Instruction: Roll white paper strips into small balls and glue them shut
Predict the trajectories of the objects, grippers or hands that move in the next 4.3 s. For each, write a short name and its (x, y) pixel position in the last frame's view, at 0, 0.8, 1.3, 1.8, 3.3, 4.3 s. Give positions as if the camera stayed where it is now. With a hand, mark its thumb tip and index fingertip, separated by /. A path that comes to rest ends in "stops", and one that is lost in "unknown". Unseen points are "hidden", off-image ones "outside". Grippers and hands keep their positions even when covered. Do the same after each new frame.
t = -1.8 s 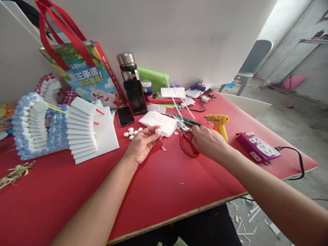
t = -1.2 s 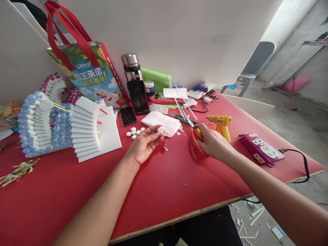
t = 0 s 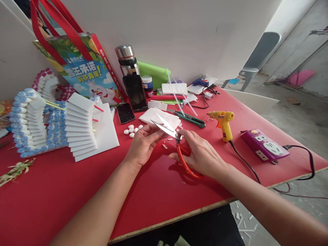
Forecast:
red and yellow handled scissors: (179, 139) (187, 135) (187, 137) (190, 132) (181, 139) (184, 138)
left hand: (164, 131)/(163, 127) (160, 131)/(161, 125) (157, 129)/(158, 125) (157, 128)/(158, 128) (165, 129)/(164, 126) (165, 129)/(159, 124)
right hand: (173, 154)/(178, 138) (181, 143)/(185, 132) (180, 149)/(184, 131) (182, 144)/(187, 127) (176, 151)/(180, 136) (177, 148)/(182, 132)

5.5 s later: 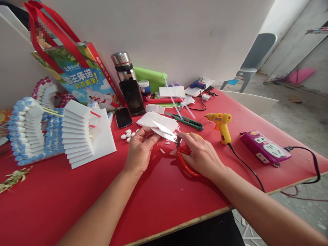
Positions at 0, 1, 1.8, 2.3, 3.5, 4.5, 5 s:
red and yellow handled scissors: (179, 142) (192, 131) (191, 131) (191, 129) (166, 136) stops
small white paper ball: (156, 132) (156, 130) (154, 134) (154, 133) (146, 128) stops
left hand: (160, 134)/(158, 129) (154, 132)/(155, 126) (153, 133)/(154, 130) (153, 133)/(155, 128) (145, 130)/(144, 125) (146, 130)/(146, 127) (146, 130)/(145, 128)
right hand: (175, 150)/(178, 138) (192, 137)/(194, 128) (192, 137)/(194, 128) (187, 137)/(191, 128) (159, 151)/(166, 134) (161, 146)/(167, 136) (163, 145)/(167, 136)

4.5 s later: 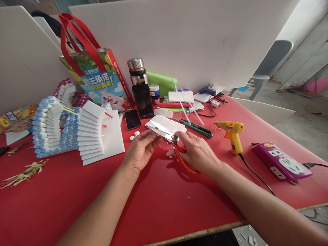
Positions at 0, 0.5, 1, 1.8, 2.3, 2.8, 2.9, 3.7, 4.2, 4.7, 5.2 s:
red and yellow handled scissors: (176, 142) (175, 142) (195, 130) (195, 139) (193, 139) (196, 140) stops
small white paper ball: (156, 132) (158, 132) (152, 128) (146, 133) hidden hidden hidden (146, 141) stops
long translucent glue stick: (181, 103) (181, 103) (181, 103) (181, 103) (181, 103) (181, 100) (180, 100) (230, 176) (266, 218) outside hidden
yellow hot glue gun: (233, 131) (233, 131) (233, 131) (233, 131) (233, 131) (233, 131) (233, 131) (231, 131) (199, 129) (180, 133) (183, 135)
left hand: (157, 133)/(157, 131) (156, 133)/(156, 131) (151, 129)/(151, 125) (148, 142)/(151, 142) (150, 138)/(150, 138) (161, 143)/(162, 144) (163, 145)/(164, 145) (182, 160)/(184, 156) (207, 144)/(208, 139) (182, 135)/(187, 136) (181, 135)/(188, 147)
right hand: (170, 150)/(176, 140) (172, 149)/(176, 140) (195, 135)/(198, 131) (191, 143)/(199, 143) (187, 147)/(199, 144) (181, 115)/(183, 113) (183, 112)/(185, 111) (229, 141)/(234, 142) (200, 147)/(205, 147) (242, 151)/(224, 139) (220, 146)/(221, 147)

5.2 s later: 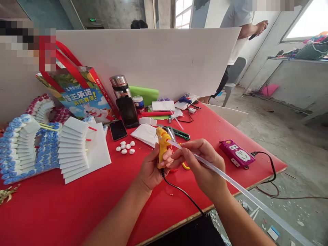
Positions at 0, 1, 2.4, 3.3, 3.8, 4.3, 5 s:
long translucent glue stick: (243, 191) (250, 170) (248, 178) (238, 189) (283, 175) (278, 183) (263, 166)
yellow hot glue gun: (163, 142) (172, 146) (172, 146) (181, 146) (207, 132) (200, 132) (201, 133)
left hand: (161, 143)/(167, 153) (178, 160)/(178, 161) (179, 159)/(180, 163) (178, 152)/(191, 158) (180, 156)/(191, 154) (174, 151)/(183, 151) (142, 132)/(144, 147)
right hand: (185, 150)/(185, 150) (205, 151)/(203, 160) (201, 156)/(196, 163) (183, 155)/(179, 153) (204, 135)/(205, 140) (198, 137)/(206, 145) (187, 159)/(185, 154)

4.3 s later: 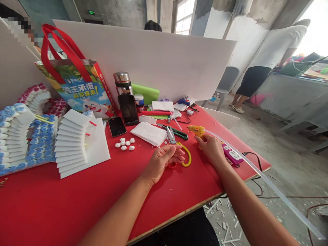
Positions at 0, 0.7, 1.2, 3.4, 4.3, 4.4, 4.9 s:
long translucent glue stick: (264, 176) (236, 150) stops
left hand: (175, 147)/(183, 148) (145, 129)/(146, 143) (150, 145)/(149, 150) (143, 138)/(148, 138) (137, 137)/(139, 132) (137, 137)/(138, 132) (144, 137)/(134, 130)
right hand: (195, 137)/(202, 144) (187, 155)/(184, 151) (179, 151)/(176, 148) (225, 213)/(199, 189) (161, 137)/(160, 140) (162, 136)/(161, 139) (161, 136)/(161, 137)

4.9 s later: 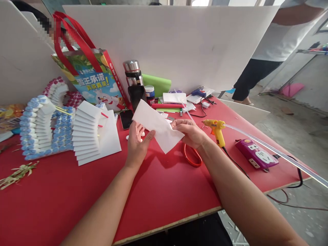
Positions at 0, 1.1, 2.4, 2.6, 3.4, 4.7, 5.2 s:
thin white paper sheet: (158, 126) (166, 145) (165, 143) (168, 146) stops
left hand: (154, 130)/(143, 122) (155, 132)/(154, 132) (151, 134)/(154, 131) (149, 136)/(152, 136) (153, 132)/(161, 135) (156, 136)/(159, 132) (153, 135)/(155, 136)
right hand: (173, 129)/(173, 131) (163, 138)/(159, 132) (165, 132)/(162, 129) (166, 133)/(162, 132) (162, 135)/(162, 134) (165, 137)/(163, 134) (168, 137)/(164, 135)

